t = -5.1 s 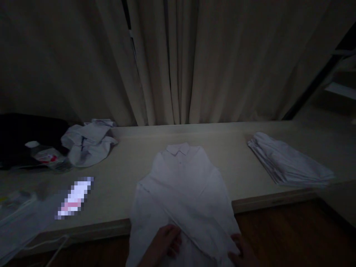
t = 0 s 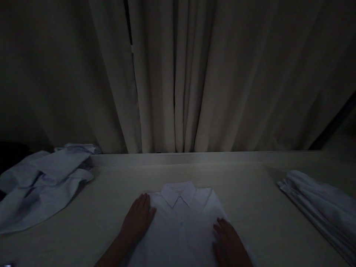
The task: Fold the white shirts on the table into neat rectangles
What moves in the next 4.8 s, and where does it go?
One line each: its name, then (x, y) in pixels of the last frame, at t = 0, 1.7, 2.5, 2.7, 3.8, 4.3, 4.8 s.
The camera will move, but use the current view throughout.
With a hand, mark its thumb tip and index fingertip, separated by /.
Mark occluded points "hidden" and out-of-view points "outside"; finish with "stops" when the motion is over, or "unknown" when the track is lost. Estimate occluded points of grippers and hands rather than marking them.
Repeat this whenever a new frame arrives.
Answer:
white collared shirt: (181, 241) outside outside outside outside outside outside

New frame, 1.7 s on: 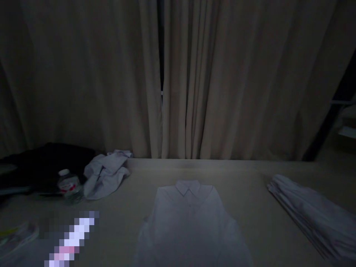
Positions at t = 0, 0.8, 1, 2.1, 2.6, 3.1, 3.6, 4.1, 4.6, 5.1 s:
white collared shirt: (190, 236) (190, 236) outside outside outside outside outside outside outside outside

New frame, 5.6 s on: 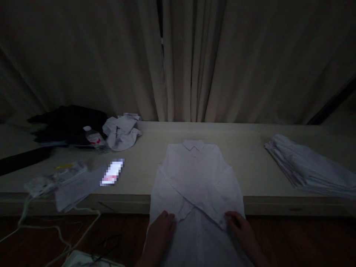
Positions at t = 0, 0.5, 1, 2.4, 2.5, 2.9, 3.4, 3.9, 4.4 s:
left hand: (174, 223)/(177, 219) (163, 222)/(163, 226) (168, 219)/(164, 231) (198, 222)/(197, 227) stops
right hand: (229, 219)/(226, 216) (225, 231)/(222, 234) (206, 233)/(202, 232) (233, 229)/(228, 224) stops

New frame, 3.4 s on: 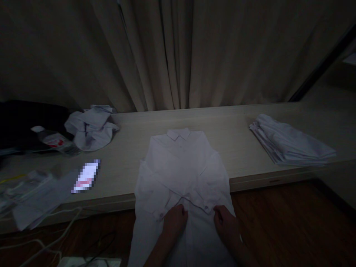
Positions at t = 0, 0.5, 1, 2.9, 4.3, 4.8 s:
left hand: (184, 211)/(184, 215) (184, 212)/(183, 215) (185, 212)/(182, 217) outside unknown
right hand: (217, 213)/(214, 210) (218, 213)/(215, 210) (218, 214)/(215, 210) outside/(193, 266) (215, 198)/(216, 191) (215, 195)/(216, 200)

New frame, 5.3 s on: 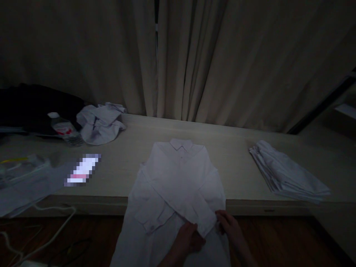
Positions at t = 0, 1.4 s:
right hand: (217, 215)/(214, 216) (205, 221)/(202, 214)

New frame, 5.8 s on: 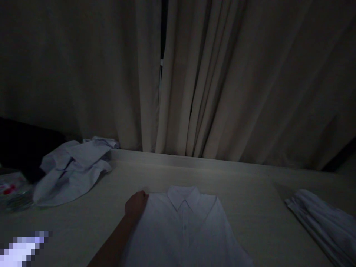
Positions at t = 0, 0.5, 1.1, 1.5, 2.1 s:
white collared shirt: (185, 236) (184, 232) stops
left hand: (147, 195)/(146, 199) (145, 195)/(144, 198) (145, 192)/(145, 197) (145, 190)/(145, 195) (166, 209)/(162, 194)

